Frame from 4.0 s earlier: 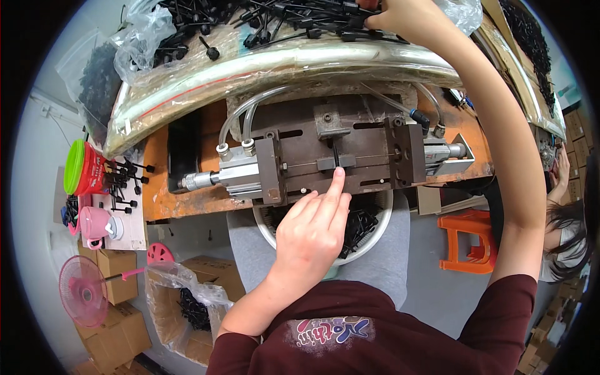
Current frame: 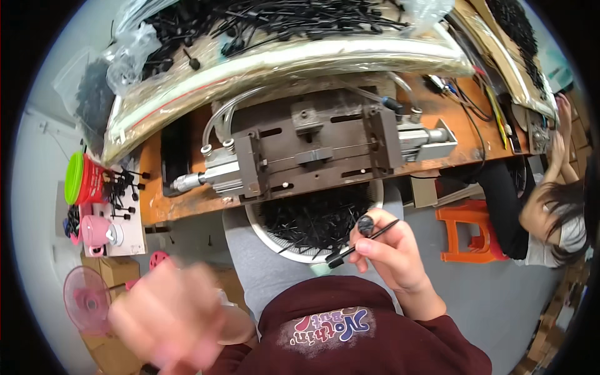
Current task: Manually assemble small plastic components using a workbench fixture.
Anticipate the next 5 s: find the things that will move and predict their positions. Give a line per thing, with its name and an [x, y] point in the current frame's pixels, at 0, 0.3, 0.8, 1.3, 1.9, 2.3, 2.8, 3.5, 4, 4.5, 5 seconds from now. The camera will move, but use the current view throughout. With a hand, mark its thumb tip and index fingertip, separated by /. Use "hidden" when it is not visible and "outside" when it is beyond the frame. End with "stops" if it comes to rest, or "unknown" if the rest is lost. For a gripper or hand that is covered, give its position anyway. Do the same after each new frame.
black plastic mascara wand: [361, 244] [351, 221] [355, 232] [321, 152] [316, 148] [316, 148] [312, 153] hidden hidden hidden hidden
black plastic mascara wand: [366, 226] [355, 196] [370, 184] [412, 170] [399, 186] [403, 199] [349, 188] [319, 151] [319, 143] [312, 162] hidden
black plastic mascara wand: hidden hidden hidden hidden hidden hidden hidden hidden hidden [346, 119] [340, 191]
black plastic mascara wand: hidden hidden hidden hidden hidden hidden hidden hidden hidden [354, 129] [344, 187]
black plastic mascara wand: hidden hidden hidden hidden hidden hidden hidden hidden hidden [354, 134] [346, 189]
left hand: outside [337, 266]/[338, 237] [349, 285]/[353, 264] [327, 204]/[327, 187] [324, 200]/[323, 182] [323, 202]/[322, 184] [343, 236]/[336, 185] [337, 204]/[326, 193] [335, 195]/[325, 185] [336, 218]/[294, 153] [330, 229]/[325, 172]
right hand: [359, 239]/[358, 233] [351, 221]/[346, 215] [380, 184]/[364, 178] [415, 183]/[402, 167] [413, 195]/[412, 186] [406, 200]/[413, 194] [350, 182]/[348, 179] [301, 6]/[291, 2] [311, 3]/outside [337, 113]/[339, 116] [327, 194]/[327, 186]

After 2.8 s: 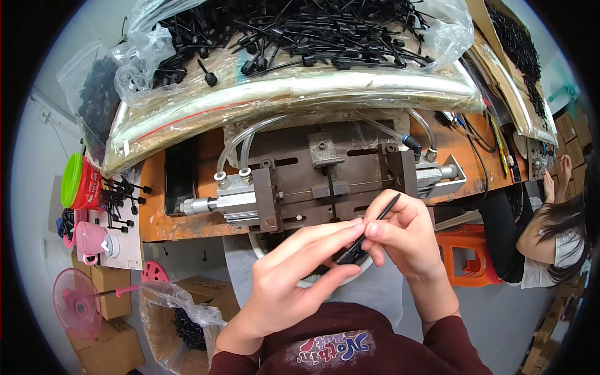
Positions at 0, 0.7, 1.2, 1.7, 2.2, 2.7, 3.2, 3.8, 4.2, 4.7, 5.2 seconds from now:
black plastic mascara wand: [368, 232] [332, 185] [332, 176] [330, 202] hidden hidden hidden hidden hidden hidden hidden
black plastic mascara wand: hidden hidden hidden [377, 167] [355, 231] [322, 238] [322, 240] [338, 269] [350, 288] [334, 277] [333, 275]
black plastic mascara wand: hidden hidden hidden [385, 178] [360, 227] [320, 234] [318, 231] [299, 235] [263, 229] [285, 230] [293, 241]
black plastic mascara wand: hidden hidden hidden [385, 183] [362, 229] [321, 237] [316, 237] [290, 237] [249, 240] [269, 242] [275, 249]
left hand: [358, 277]/[357, 229] [347, 240]/[337, 228] [345, 230]/[336, 221] [350, 257]/[315, 193] [342, 267]/[342, 211] [336, 257]/[336, 255] [324, 242]/[344, 230] [321, 238]/[333, 238] [299, 236]/[311, 234] [314, 242]/[325, 240] [318, 243]/[326, 249]
right hand: [370, 225]/[367, 221] [323, 27]/[312, 21] [335, 25]/[335, 14] [371, 161]/[368, 160] [344, 235]/[343, 226] [334, 248]/[343, 210] [343, 271]/[344, 254] [351, 303]/[353, 292] [358, 319]/[361, 303] [348, 316]/[351, 303] [346, 310]/[349, 297]

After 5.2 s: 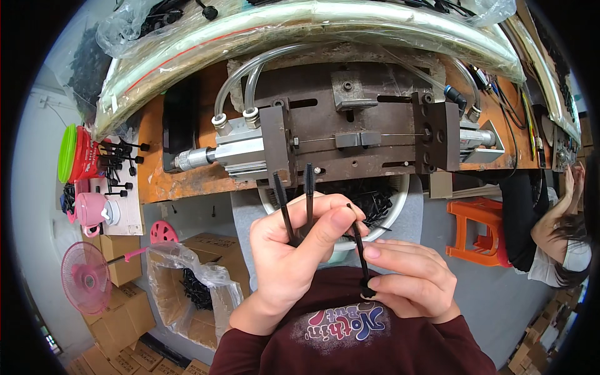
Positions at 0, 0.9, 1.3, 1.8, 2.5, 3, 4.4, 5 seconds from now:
black plastic mascara wand: [361, 253] [356, 131] [358, 147] hidden hidden hidden hidden hidden
black plastic mascara wand: [309, 202] [307, 200] [311, 204] [329, 191] [364, 163] [357, 130] hidden hidden
black plastic mascara wand: [285, 212] [301, 220] [304, 223] [322, 208] [295, 222] [293, 229] [380, 230] [381, 232]
left hand: [342, 206]/[349, 213] [222, 203]/[336, 210] [234, 203]/[338, 211] [338, 210]/[362, 209] [309, 219]/[329, 197] [319, 249]/[333, 226] [357, 300]/[357, 284] [357, 297]/[359, 281]
right hand: [367, 288]/[373, 275] [369, 198]/[369, 183] [368, 219]/[362, 205] [347, 275]/[336, 265] [371, 212]/[376, 194] [366, 196]/[366, 180] [405, 189]/[382, 195] [402, 198]/[380, 201]

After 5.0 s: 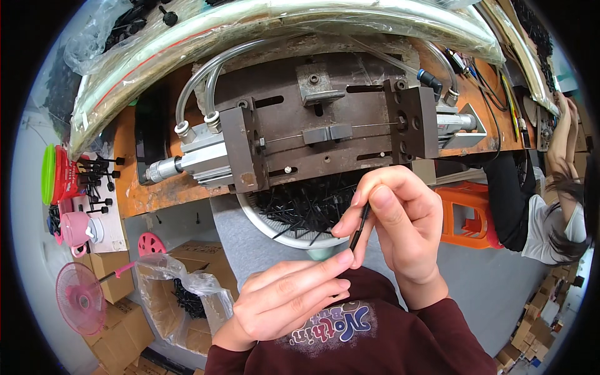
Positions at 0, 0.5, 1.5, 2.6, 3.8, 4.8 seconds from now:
black plastic mascara wand: [359, 230] [358, 232] [358, 231] [135, 281] hidden hidden
left hand: [342, 296]/[341, 281] [341, 298]/[340, 282] [342, 294]/[340, 276] [143, 284]/[132, 272] [117, 225]/[106, 224] [279, 363]/[269, 292]
right hand: [377, 192]/[354, 197] [374, 203]/[351, 205] [367, 210]/[347, 204] unknown

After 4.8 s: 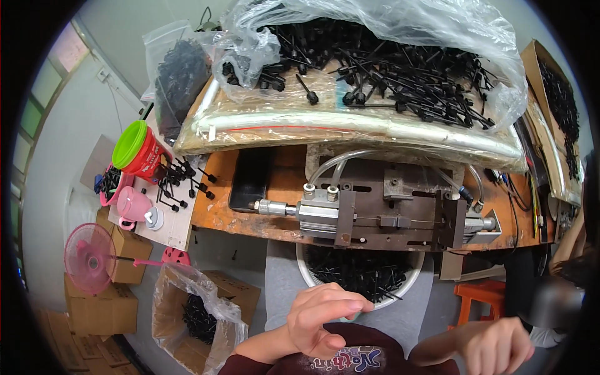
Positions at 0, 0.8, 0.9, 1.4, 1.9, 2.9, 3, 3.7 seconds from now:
left hand: [345, 350]/[354, 301] [524, 346]/[493, 352] [521, 331]/[497, 334] [434, 241]/[427, 263] outside [362, 354]/[366, 342] [360, 353]/[365, 343] [359, 336]/[359, 335]
right hand: [532, 357]/[506, 371] [514, 286]/[492, 318] [511, 281]/[491, 312] [488, 274]/[472, 298] [450, 345]/[454, 337] [437, 114]/[431, 98] [433, 112]/[426, 97] [431, 112]/[429, 97]

